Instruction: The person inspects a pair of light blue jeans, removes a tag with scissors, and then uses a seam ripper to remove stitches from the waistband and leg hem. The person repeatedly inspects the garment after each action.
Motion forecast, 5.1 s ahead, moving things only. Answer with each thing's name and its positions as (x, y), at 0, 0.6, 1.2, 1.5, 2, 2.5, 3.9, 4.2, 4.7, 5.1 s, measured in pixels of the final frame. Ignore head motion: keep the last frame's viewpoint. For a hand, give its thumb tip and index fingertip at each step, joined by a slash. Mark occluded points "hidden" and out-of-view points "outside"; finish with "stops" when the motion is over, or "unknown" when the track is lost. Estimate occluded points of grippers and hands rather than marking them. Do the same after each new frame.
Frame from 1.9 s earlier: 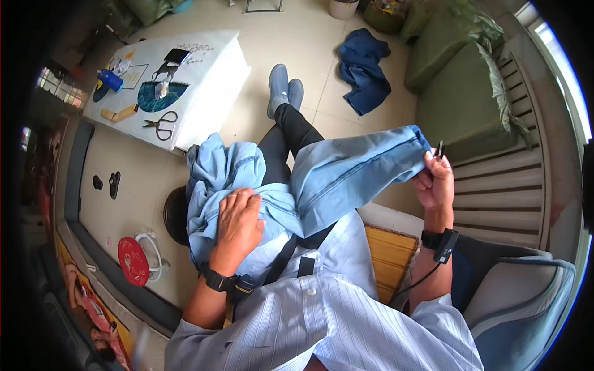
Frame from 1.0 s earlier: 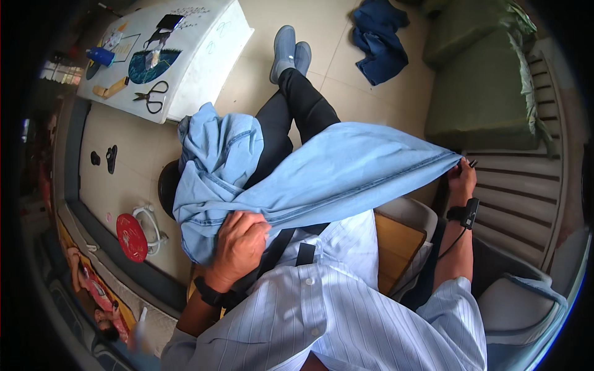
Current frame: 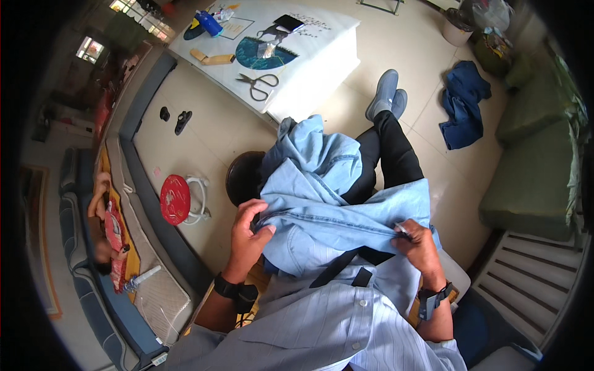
light blue jeans: (320, 199) (333, 204) (335, 201) (337, 202) (335, 204) (333, 208) (352, 200) stops
small thread snips: (405, 233) (450, 231) (473, 223) (471, 223) (374, 235) (399, 226) (385, 243) (381, 235) (396, 232) (394, 238)
left hand: (271, 229)/(266, 207) (287, 236)/(281, 209) (289, 246)/(281, 218) (283, 237)/(279, 222) (289, 238)/(291, 231) (284, 237)/(286, 222) (312, 178)/(317, 166) (312, 178)/(317, 166) (296, 184)/(289, 166) (344, 237)/(349, 228)
right hand: (395, 243)/(396, 233) (434, 238)/(437, 235) (460, 226)/(462, 221) (460, 227)/(462, 222) (357, 246)/(364, 233) (380, 232)/(391, 232) (370, 243)/(378, 233) (366, 234)/(373, 227) (372, 239)/(382, 231) (374, 243)/(382, 232)

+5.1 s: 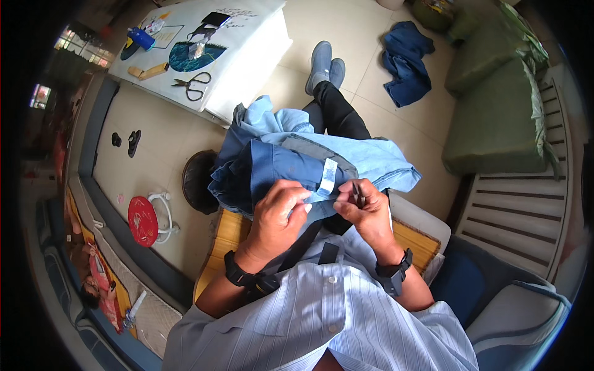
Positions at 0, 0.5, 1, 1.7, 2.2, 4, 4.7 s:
light blue jeans: (302, 165) (301, 164) (300, 162) (300, 158) (300, 159) (284, 162) (280, 161)
small thread snips: (357, 196) (341, 197) (341, 193) (326, 206) (323, 208) (347, 203) (335, 183)
left hand: (304, 204)/(306, 193) (310, 203)/(313, 193) (314, 196)/(318, 191) (305, 195)/(304, 195) (304, 202)/(302, 199) (200, 178)/(200, 175) (280, 196)/(282, 189)
right hand: (338, 205)/(343, 192) (327, 203)/(333, 189) (322, 203)/(328, 193) (330, 205)/(321, 210) (324, 210)/(318, 211) (358, 208)/(345, 200) (327, 196)/(325, 192)

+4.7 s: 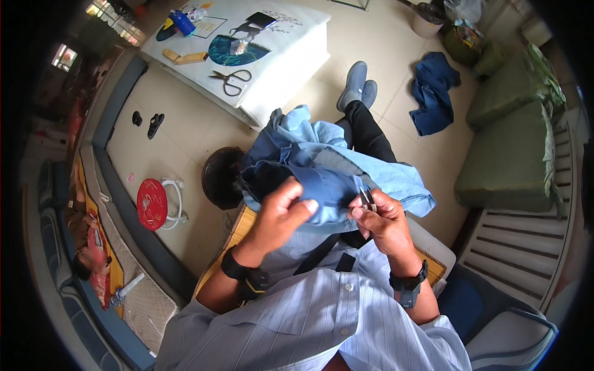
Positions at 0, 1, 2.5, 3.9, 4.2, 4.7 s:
light blue jeans: (320, 172) (313, 174) (309, 164) (320, 172) stops
small thread snips: (367, 200) (381, 195) (348, 200) (245, 91) (243, 88) (236, 89)
left hand: (315, 204)/(317, 198) (375, 264)/(377, 262) (345, 216)/(349, 212) (247, 98)/(249, 100) (244, 93)/(246, 96) (238, 96)/(238, 101)
right hand: (358, 211)/(356, 207) (380, 202)/(375, 200) (355, 193)/(344, 190) (385, 173)/(384, 171) stops

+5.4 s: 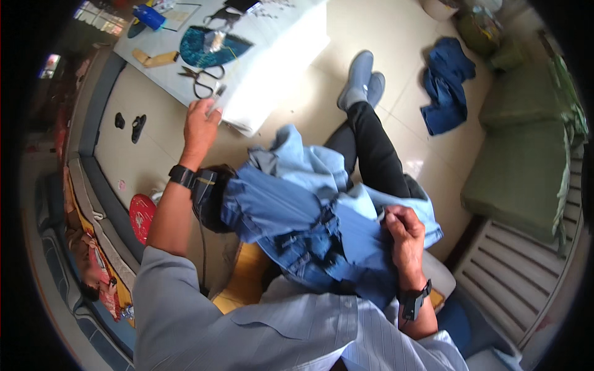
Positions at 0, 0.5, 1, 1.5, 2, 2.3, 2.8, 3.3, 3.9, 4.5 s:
light blue jeans: (316, 213) (328, 222) (333, 224) (345, 243) (349, 253) (353, 247) (361, 260) (342, 232) (342, 247) (346, 246)
left hand: (219, 110)/(213, 102) (319, 270)/(317, 254) (340, 264)/(339, 243) (357, 286)/(360, 273) (366, 325)/(369, 315) (382, 288)/(387, 281) (354, 281)/(355, 254) (318, 270)/(324, 261) (332, 281)/(338, 271) (360, 265)/(365, 252)
right hand: (390, 217)/(388, 212) (370, 285)/(377, 272) (361, 284)/(364, 269) (415, 261)/(416, 257) (430, 255)/(430, 253) (397, 282)/(406, 274) (346, 322)/(351, 321) (325, 326)/(329, 325) (336, 316)/(340, 320) (432, 263)/(436, 264)

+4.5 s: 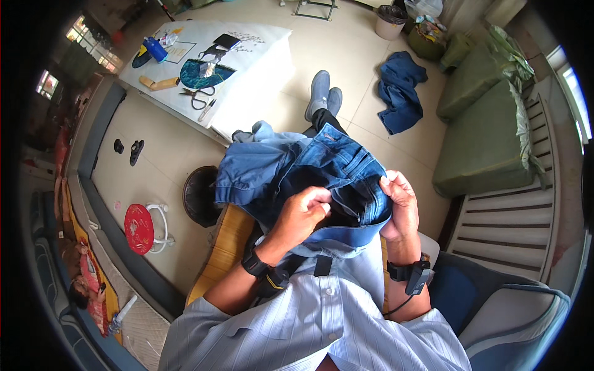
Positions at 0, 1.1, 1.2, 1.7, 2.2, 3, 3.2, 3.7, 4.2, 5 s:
light blue jeans: (306, 181) (294, 191) (294, 191) (293, 191) (291, 191) (303, 182) stops
left hand: (325, 207)/(328, 196) (298, 212)/(300, 199) (294, 211)/(296, 200) (286, 208)/(287, 198) (287, 211)/(289, 201) (278, 208)/(278, 210) (269, 208)/(271, 209) (262, 203)/(265, 206) (269, 197)/(284, 190) (260, 210)/(263, 208)
right hand: (381, 180)/(385, 178) (339, 187)/(341, 179) (340, 168)/(343, 162) (331, 186)/(333, 185) (317, 205)/(309, 201) (359, 199)/(361, 196) (358, 199)/(360, 195) (363, 198)/(362, 193) (359, 200)/(356, 194) (326, 200)/(329, 175)

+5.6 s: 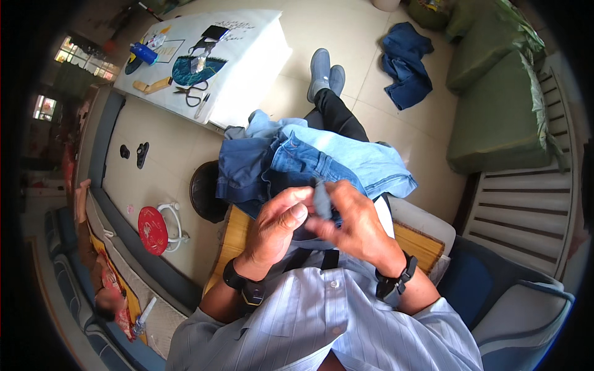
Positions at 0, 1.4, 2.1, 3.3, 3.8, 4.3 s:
left hand: (297, 207)/(314, 190) (317, 203)/(313, 188) (314, 181)/(314, 177) (335, 231)/(337, 202) (312, 182)/(313, 171) (314, 187)/(312, 188)
right hand: (318, 222)/(324, 193) (380, 201)/(372, 179) (346, 222)/(337, 205) (382, 181)/(373, 176) (356, 190)/(358, 179) (357, 196)/(359, 182)

